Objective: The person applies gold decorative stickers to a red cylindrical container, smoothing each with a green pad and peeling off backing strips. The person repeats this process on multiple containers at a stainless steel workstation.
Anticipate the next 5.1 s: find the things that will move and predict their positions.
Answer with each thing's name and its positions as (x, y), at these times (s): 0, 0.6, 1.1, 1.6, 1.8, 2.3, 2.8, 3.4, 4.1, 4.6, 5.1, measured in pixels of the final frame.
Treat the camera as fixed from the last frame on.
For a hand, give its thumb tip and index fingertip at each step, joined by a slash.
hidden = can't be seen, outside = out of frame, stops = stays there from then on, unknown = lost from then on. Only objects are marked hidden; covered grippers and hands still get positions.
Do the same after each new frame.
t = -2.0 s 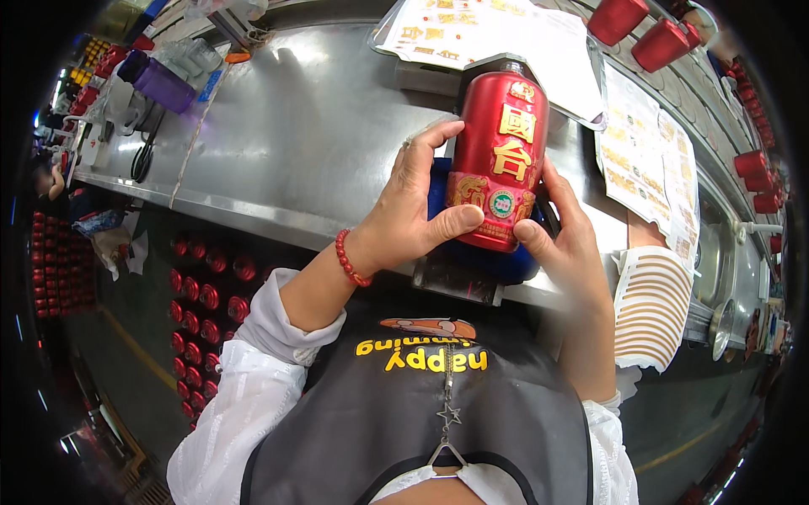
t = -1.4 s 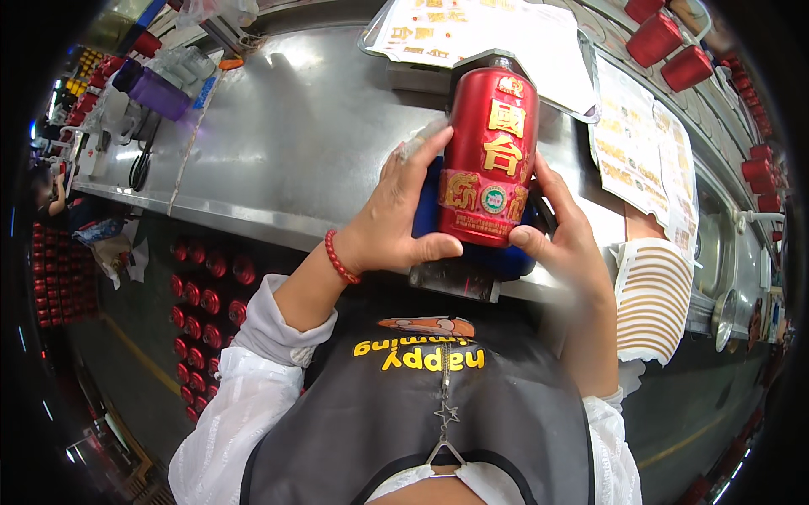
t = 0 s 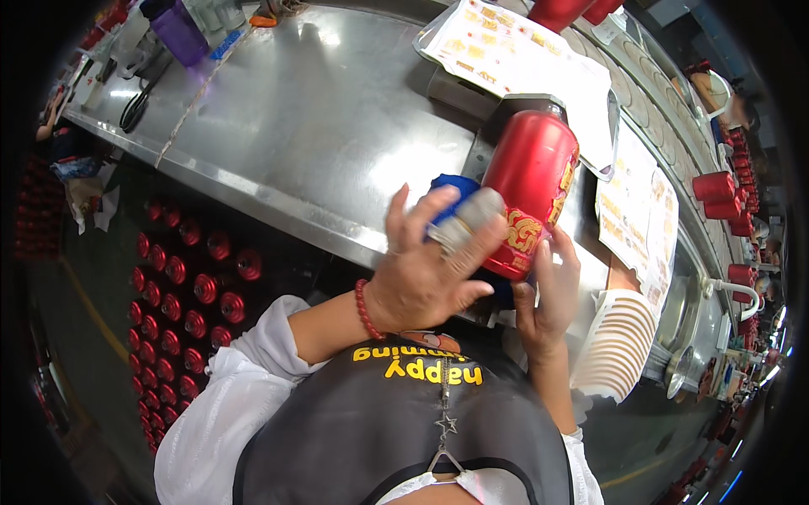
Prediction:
dark green scraper pad: hidden hidden hidden hidden (526, 239) (540, 251) (559, 232) (530, 248) (548, 235) (547, 235) (557, 231)
left hand: (491, 285)/(492, 212) (489, 266)/(497, 187) (498, 275)/(496, 176) (493, 272)/(496, 176) (492, 270)/(495, 174) (485, 262)/(523, 219) (483, 263)/(484, 171) (491, 267)/(495, 165) (504, 244)/(539, 199) (552, 207)/(575, 181) (483, 278)/(507, 202)
right hand: (514, 277)/(535, 239) (503, 279)/(528, 240) (507, 280)/(534, 243) (550, 272)/(574, 241) (539, 231)/(561, 200) (559, 239)/(560, 230) (564, 221)/(569, 217) (537, 261)/(550, 239) (566, 215)/(556, 217) (567, 217)/(551, 218) (551, 229)/(575, 215)

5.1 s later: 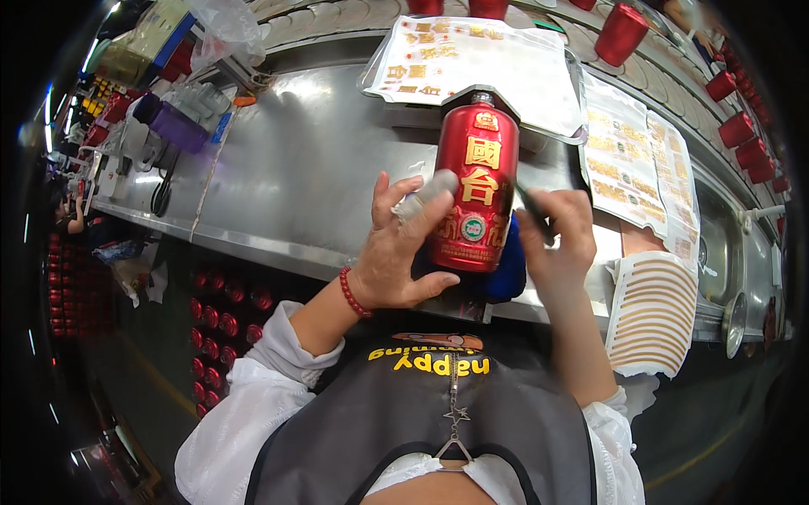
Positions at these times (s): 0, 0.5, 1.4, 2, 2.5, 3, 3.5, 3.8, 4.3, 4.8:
dark green scraper pad: (532, 211) (541, 238) (507, 222) (509, 234) (509, 186) (509, 186) hidden hidden hidden hidden
thin gold sticker strip: hidden hidden hidden hidden hidden hidden hidden hidden (653, 249) (586, 261)
left hand: (460, 275)/(455, 200) (467, 265)/(432, 177) (482, 264)/(435, 167) (464, 268)/(433, 183) (455, 260)/(419, 176) (456, 262)/(422, 178) (467, 267)/(430, 177) (460, 261)/(431, 178) (462, 267)/(427, 178) (484, 304)/(495, 258)
right hand: (518, 211)/(533, 189) (545, 221)/(542, 216) (502, 197)/(507, 159) (509, 214)/(508, 188) (658, 268)/(648, 240) (655, 246)/(658, 245) (631, 242)/(635, 248) (637, 230)/(632, 220) (647, 249)/(649, 247) (582, 265)/(591, 265)

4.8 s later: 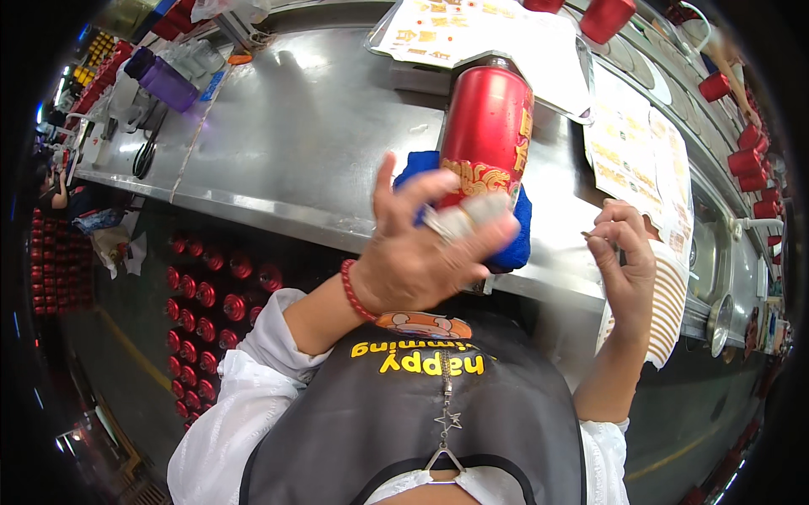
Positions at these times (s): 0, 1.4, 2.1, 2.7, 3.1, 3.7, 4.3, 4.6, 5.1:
thin gold sticker strip: (590, 236) (477, 222) (479, 223) (485, 225) (491, 227) (491, 226) (515, 236) (493, 227) (511, 234)
left hand: (488, 270)/(505, 219) (449, 217)/(439, 212) (451, 218)/(440, 215) (434, 247)/(456, 228) (441, 244)/(462, 235) (462, 217)/(489, 181) (467, 251)/(482, 256) (450, 225)/(469, 222) (467, 249)/(483, 260)
right hand: (586, 240)/(595, 241) (500, 231)/(516, 232) (500, 231)/(517, 232) (501, 230)/(518, 233) (512, 235)/(526, 238) (525, 242)/(537, 243) (544, 247)/(556, 255) (530, 241)/(546, 249) (532, 239)/(544, 246)

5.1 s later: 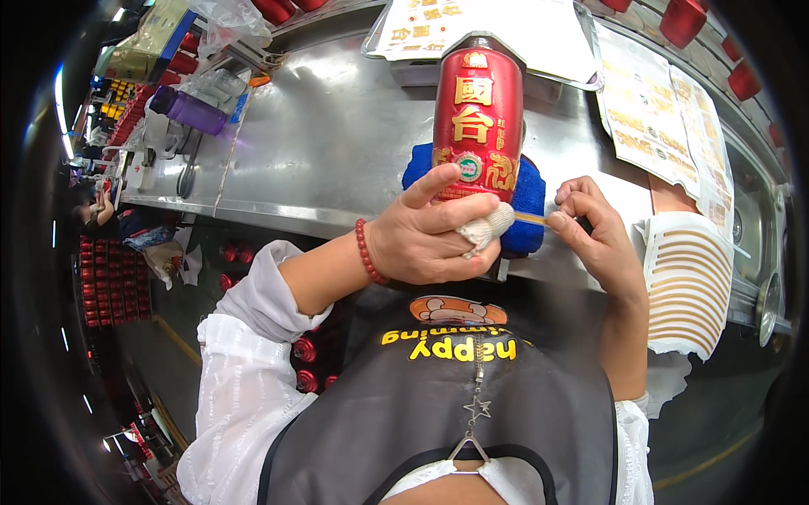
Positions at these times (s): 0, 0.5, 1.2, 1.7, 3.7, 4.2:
thin gold sticker strip: (523, 217) (501, 213) (505, 216) (504, 213) (496, 212) (478, 209)
left hand: (476, 236)/(491, 247) (444, 235)/(457, 235) (447, 236)/(459, 237) (471, 216)/(475, 216) (451, 229)/(462, 236) (468, 223)/(462, 175)
right hand: (548, 221)/(564, 227) (554, 226)/(574, 233) (564, 234)/(580, 238) (545, 220)/(560, 224) (525, 209)/(543, 213) (521, 227)/(531, 218)

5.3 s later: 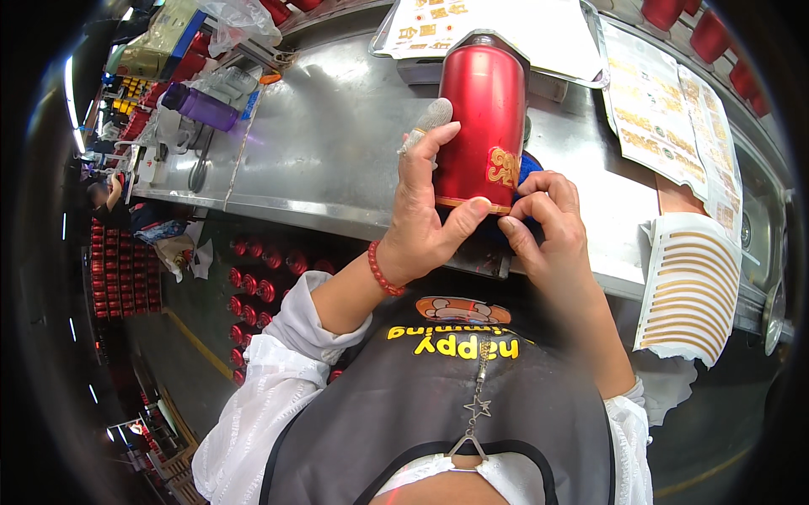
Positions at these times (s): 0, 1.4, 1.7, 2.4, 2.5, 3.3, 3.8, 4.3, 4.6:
dark green scraper pad: hidden (584, 219) (531, 254) (536, 248) (537, 248) (544, 245) stops
thin gold sticker strip: (473, 205) (472, 204) (472, 204) (471, 205) (472, 204) (473, 204) (474, 204) (493, 209) (486, 206)
left hand: (483, 204)/(453, 129) (474, 203)/(441, 131) (479, 199)/(448, 126) (483, 197)/(446, 122) (481, 196)/(449, 122) (491, 238)/(517, 231) (474, 199)/(440, 140) (462, 232)/(479, 231) (478, 212)/(485, 189)
right hand: (507, 224)/(521, 219) (568, 213)/(580, 175) (528, 238)/(521, 213) (533, 230)/(525, 206) unknown

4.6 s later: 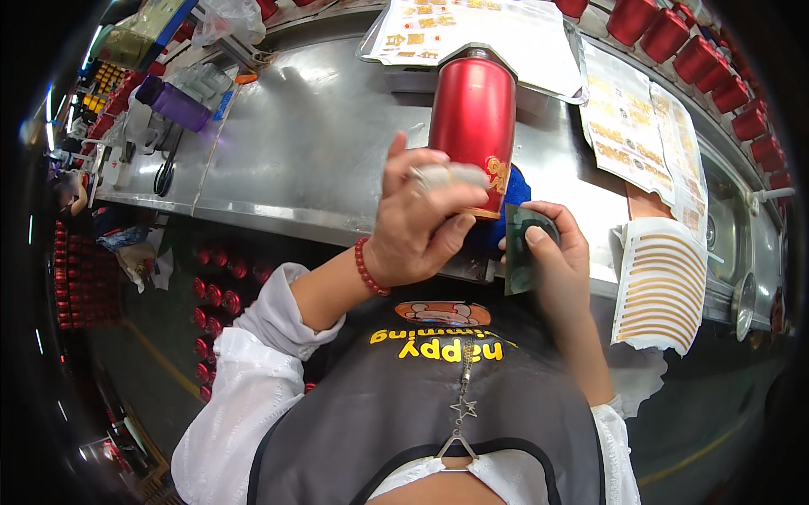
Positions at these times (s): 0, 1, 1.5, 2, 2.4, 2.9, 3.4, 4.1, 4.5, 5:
dark green scraper pad: (528, 246) (535, 241) (538, 238) (525, 245) (520, 247) (518, 248) (507, 253) (505, 250) (515, 249) (508, 251)
left hand: (468, 218)/(478, 196) (463, 205)/(432, 129) (443, 207)/(474, 206) (444, 210)/(473, 211) (448, 210)/(474, 212) (448, 210)/(472, 212) (461, 211)/(466, 169) (450, 206)/(454, 162) (464, 209)/(460, 159) (461, 213)/(456, 159)
right hand: (528, 229)/(521, 208) (518, 241)/(490, 205) (538, 233)/(543, 191) (523, 230)/(526, 209) (519, 230)/(520, 209) (519, 229)/(520, 210) (507, 234)/(505, 216) (507, 235)/(507, 213) (516, 233)/(515, 214) (509, 233)/(507, 215)

